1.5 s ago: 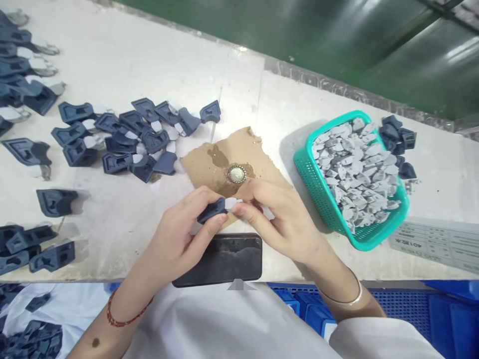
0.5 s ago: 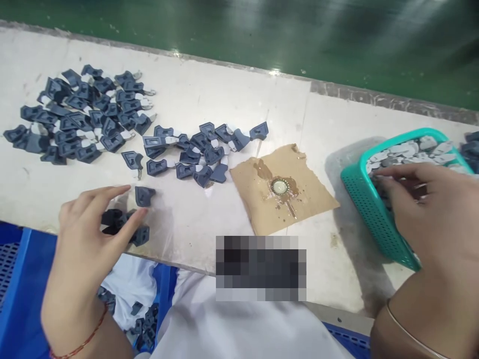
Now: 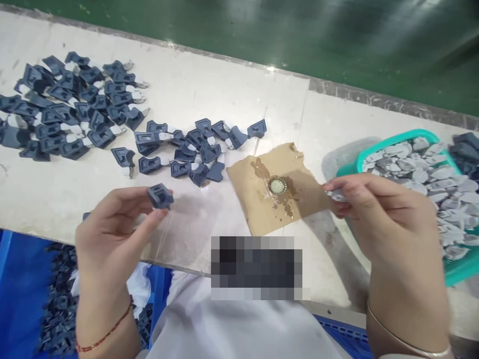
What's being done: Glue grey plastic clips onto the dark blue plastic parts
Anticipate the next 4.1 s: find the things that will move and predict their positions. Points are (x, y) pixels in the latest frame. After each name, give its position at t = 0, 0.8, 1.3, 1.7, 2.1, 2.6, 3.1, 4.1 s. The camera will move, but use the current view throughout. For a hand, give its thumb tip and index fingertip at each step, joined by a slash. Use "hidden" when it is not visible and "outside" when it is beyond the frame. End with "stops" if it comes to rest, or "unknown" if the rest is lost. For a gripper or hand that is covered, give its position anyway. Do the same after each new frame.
dark blue plastic part: (159, 196) (248, 209) (258, 207) (256, 207) (259, 209) stops
grey plastic clip: (336, 194) (303, 188) (282, 185) (277, 190) (279, 192) (281, 194) (284, 197) (264, 211)
left hand: (168, 203)/(155, 194) (251, 214)/(257, 205) (257, 208)/(264, 204) (261, 210)/(266, 219) (264, 211)/(260, 227) (263, 210)/(257, 225) (262, 209)/(255, 230) (267, 207)/(257, 228)
right hand: (327, 186)/(315, 190) (303, 181)/(303, 186) (283, 182)/(287, 189) (275, 181)/(281, 192) (273, 181)/(280, 193) (272, 181)/(280, 194) (282, 179)/(282, 194) (270, 196)/(273, 210)

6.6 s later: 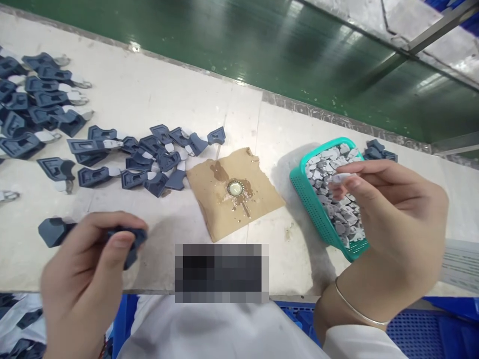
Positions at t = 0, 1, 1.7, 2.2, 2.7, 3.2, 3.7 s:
grey plastic clip: (341, 181) (235, 190) (236, 186) (249, 185) (258, 204) (243, 204) (231, 211)
right hand: (336, 180)/(338, 175) (236, 188)/(239, 198) (239, 184)/(242, 194) (249, 174)/(248, 183) (263, 194)/(253, 193) (244, 199)/(239, 200) (229, 208)/(227, 212)

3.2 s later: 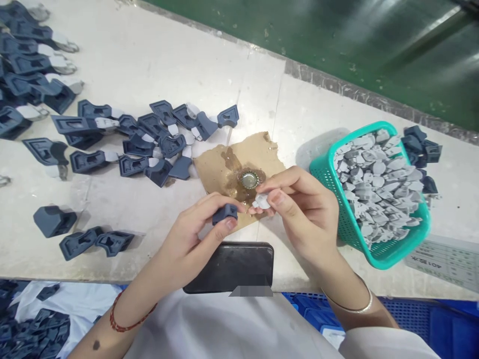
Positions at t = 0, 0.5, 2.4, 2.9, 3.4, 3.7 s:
dark blue plastic part: (225, 213) (226, 215) outside outside outside outside
grey plastic clip: (261, 201) (245, 208) (9, 189) (9, 180) stops
white glue bottle with blue nozzle: hidden hidden hidden (360, 273) (298, 225) (297, 226)
left hand: (234, 214)/(246, 214) (236, 216)/(247, 220) (26, 181)/outside (33, 181)/outside (31, 184)/outside (21, 186)/outside
right hand: (262, 195)/(256, 196) (243, 204)/(240, 209) unknown

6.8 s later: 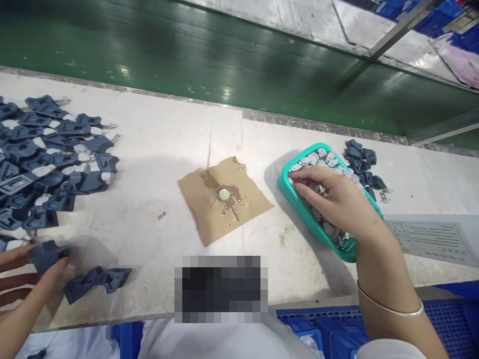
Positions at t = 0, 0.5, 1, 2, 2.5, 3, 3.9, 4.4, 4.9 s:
dark blue plastic part: (118, 250) (165, 236) (205, 240) (205, 231) (204, 230) (206, 233) (207, 238) (208, 242) (92, 236)
grey plastic clip: hidden (301, 181) (247, 192) (220, 209) (223, 210) (214, 225) (216, 231) (219, 237) (106, 231)
right hand: (294, 183)/(286, 182) (299, 181)/(295, 179) (244, 190)/(236, 188) (221, 211)/(215, 210) (223, 208)/(222, 204) (216, 224)/(211, 225) (215, 229)/(216, 237) (215, 237)/(219, 243) (297, 177)/(293, 173)

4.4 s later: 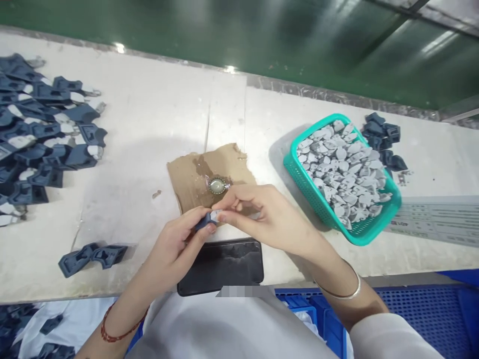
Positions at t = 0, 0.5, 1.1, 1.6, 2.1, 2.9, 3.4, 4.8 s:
dark blue plastic part: (204, 221) (77, 211) (75, 191) stops
dark blue plastic part: (110, 255) (110, 255) (110, 255) (122, 244) (176, 225) (180, 218) (194, 220) (196, 229)
grey plastic clip: (216, 215) (91, 207) (98, 197) stops
grey plastic clip: hidden hidden (312, 143) (234, 181) (214, 189) (230, 187) (219, 215) (212, 226)
left hand: (214, 221)/(218, 231) (100, 199)/(111, 212) (98, 252)/(101, 225) (130, 246)/(125, 227) (182, 229)/(187, 213) (199, 218)/(204, 198) (206, 222)/(203, 217) (203, 227)/(203, 244)
right hand: (211, 216)/(216, 222) (306, 153)/(301, 148) (307, 152)/(310, 143) (232, 177)/(231, 181) (215, 189)/(213, 195) (225, 179)/(224, 181) (214, 206)/(211, 209) (208, 219)/(204, 229)

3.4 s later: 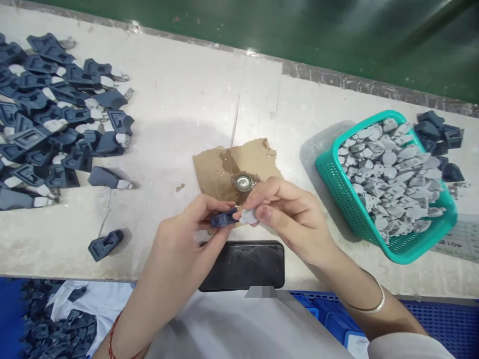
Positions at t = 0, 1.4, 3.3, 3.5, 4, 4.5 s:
dark blue plastic part: (223, 218) (223, 227) (104, 181) stops
dark blue plastic part: (106, 244) (106, 244) hidden (149, 232) (212, 228) (226, 217)
grey plastic clip: (248, 215) (237, 225) (127, 188) stops
grey plastic clip: hidden hidden (349, 158) (346, 156) (380, 150) (270, 180)
left hand: (233, 221)/(231, 216) (229, 226)/(228, 243) unknown
right hand: (252, 207)/(247, 210) (238, 219)/(235, 230) (346, 165)/(350, 166) (343, 161)/(343, 160) (379, 145)/(366, 136) (268, 179)/(265, 182)

